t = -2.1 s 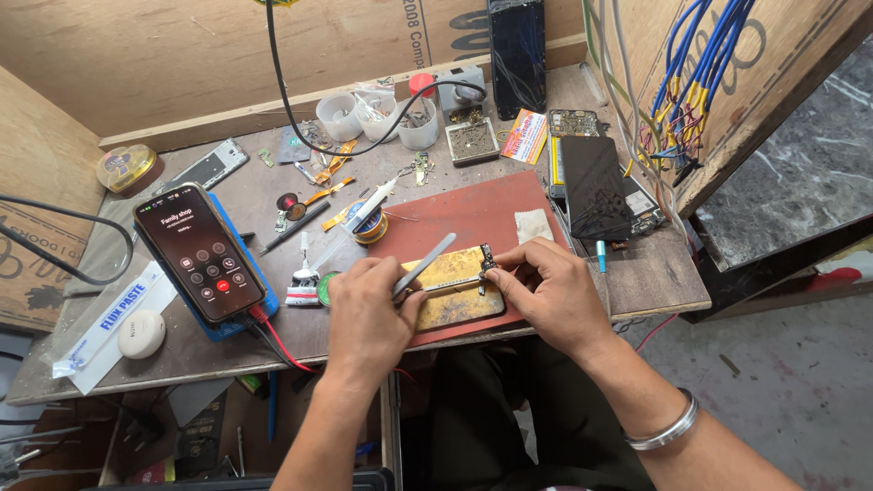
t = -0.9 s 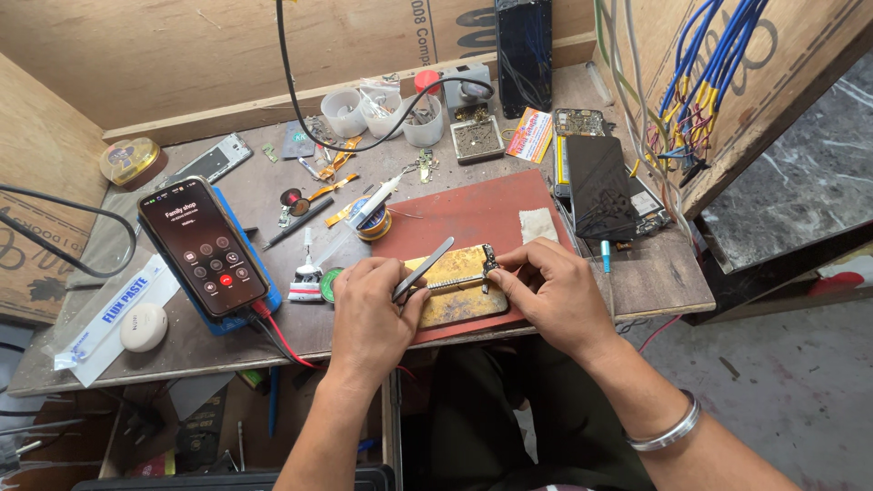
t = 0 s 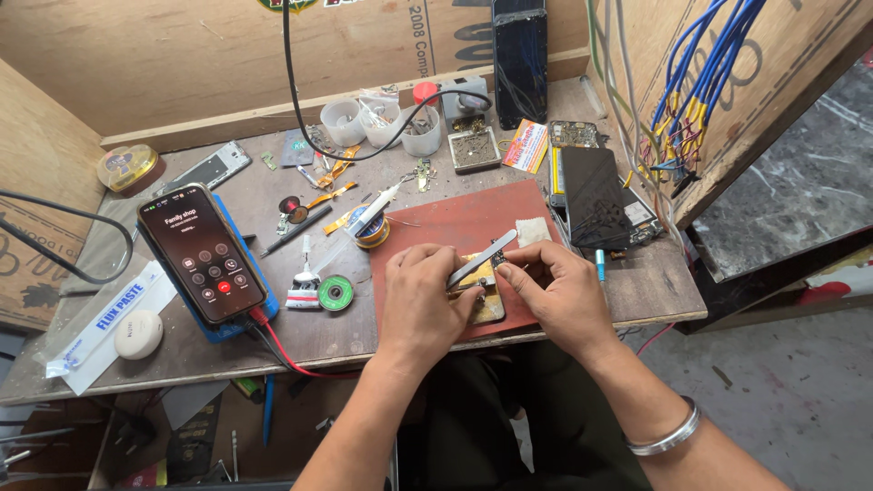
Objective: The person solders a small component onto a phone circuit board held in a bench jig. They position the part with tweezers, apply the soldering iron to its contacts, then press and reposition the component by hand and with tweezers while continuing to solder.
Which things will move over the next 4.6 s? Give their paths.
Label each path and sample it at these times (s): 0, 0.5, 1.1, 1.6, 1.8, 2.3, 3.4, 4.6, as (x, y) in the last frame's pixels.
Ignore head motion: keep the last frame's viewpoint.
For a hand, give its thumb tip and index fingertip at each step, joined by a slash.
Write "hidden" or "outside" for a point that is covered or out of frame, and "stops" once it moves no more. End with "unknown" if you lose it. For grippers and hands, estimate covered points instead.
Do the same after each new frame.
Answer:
metal tweezers: (482, 258) (466, 259) (477, 265) (479, 270) (474, 269) (468, 270) (455, 278) (456, 281)
left hand: (480, 294)/(460, 272) (467, 289)/(449, 282) (476, 288)/(459, 275) (475, 292)/(462, 276) (472, 293)/(459, 277) (473, 292)/(458, 279) (465, 293)/(451, 277) (460, 291)/(453, 282)

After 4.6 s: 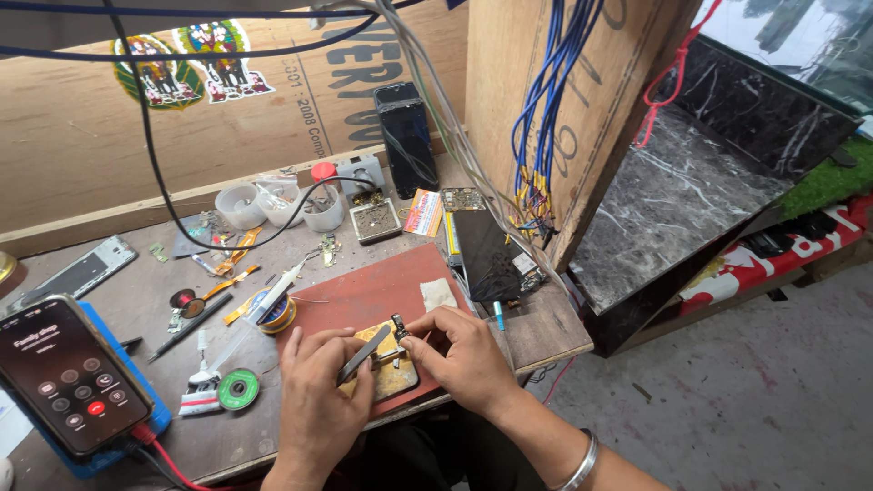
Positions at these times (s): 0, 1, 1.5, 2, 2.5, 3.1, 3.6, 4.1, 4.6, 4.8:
metal tweezers: (363, 353) (367, 349) (368, 349) (364, 347) (374, 349) (299, 365) (275, 382) (258, 400) (277, 402) (273, 402)
small black circuit board: (398, 327) (398, 326) (399, 327) (398, 327) (399, 330) (399, 326) (405, 320) (352, 358) (330, 380) (342, 358)
gold circuit board jig with spring clamp: (371, 364) (367, 363) (368, 365) (367, 364) (367, 364) (358, 368) (353, 369) stops
left hand: (368, 363)/(360, 354) (369, 362)/(358, 357) (367, 363)/(358, 360) (369, 366)/(355, 361) (375, 363)/(365, 355) (310, 372)/(297, 374) (296, 386)/(282, 393) (287, 390)/(269, 408) (295, 393)/(279, 405) (295, 392)/(280, 402)
right hand: (405, 342)/(411, 336) (406, 342)/(410, 332) (404, 343)/(411, 334) (405, 344)/(411, 332) (405, 343)/(411, 333) (406, 341)/(410, 332) (413, 336)/(418, 322) (365, 376)/(366, 354) (346, 391)/(345, 374) (352, 375)/(356, 359)

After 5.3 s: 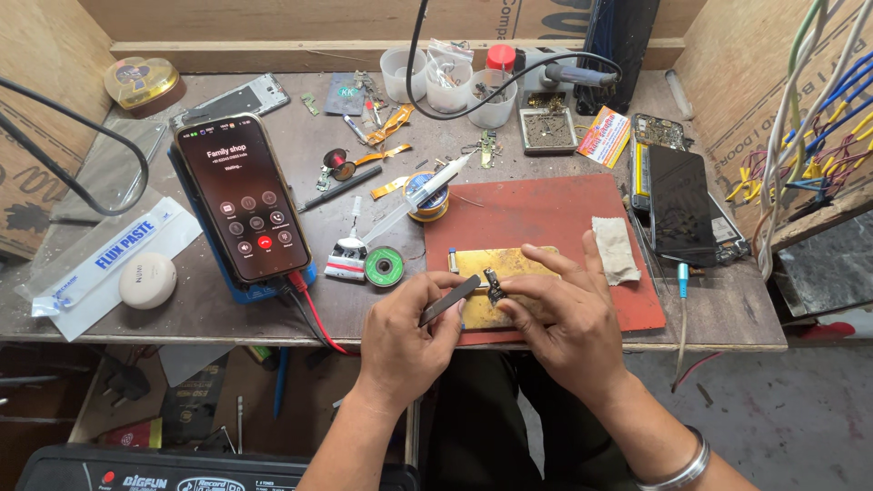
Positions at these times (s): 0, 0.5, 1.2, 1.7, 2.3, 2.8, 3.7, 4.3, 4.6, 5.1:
metal tweezers: (449, 300) (438, 297) (449, 307) (450, 328) (445, 374) (443, 353) (455, 329) (439, 278) (452, 297) (492, 322)
small black circuit board: (494, 286) (495, 286) (492, 287) (494, 293) (496, 301) (498, 304) (495, 305) (513, 300) stops
left hand: (458, 303)/(441, 308) (456, 300)/(440, 303) (467, 306)/(446, 305) (477, 318)/(436, 327) (471, 305)/(431, 334) (467, 303)/(431, 326) (461, 295)/(426, 299) (451, 287)/(426, 292) (468, 303)/(439, 306) (499, 330)/(468, 314)
right hand: (500, 308)/(505, 289) (499, 309)/(509, 290) (500, 308)/(507, 290) (499, 316)/(506, 296) (506, 306)/(515, 287) (512, 314)/(515, 305) (504, 316)/(506, 306) (533, 300)/(536, 297) (619, 166)/(638, 136) (568, 60)/(575, 51)

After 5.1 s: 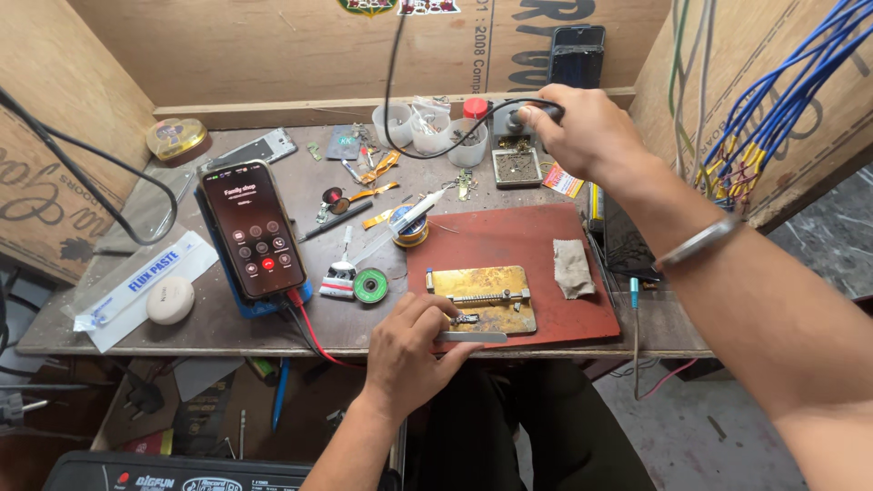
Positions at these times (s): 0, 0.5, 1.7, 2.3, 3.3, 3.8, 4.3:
metal tweezers: (467, 337) (470, 292) (439, 303) (433, 301) (550, 364) (547, 350) (543, 356)
soldering iron with blue-grey handle: (535, 115) (599, 221) (551, 298) stops
left hand: (474, 344)/(444, 329) (486, 320)/(440, 301) (444, 307)/(429, 319) (440, 307)/(428, 317) (468, 339)/(447, 326) (446, 322)/(428, 311) (452, 325)/(434, 311)
right hand: (523, 112)/(532, 104) (626, 233)/(601, 211) (623, 302)/(586, 313) (600, 348)/(585, 341) (551, 372)/(532, 357) (531, 352)/(526, 333) (528, 359)/(519, 339)

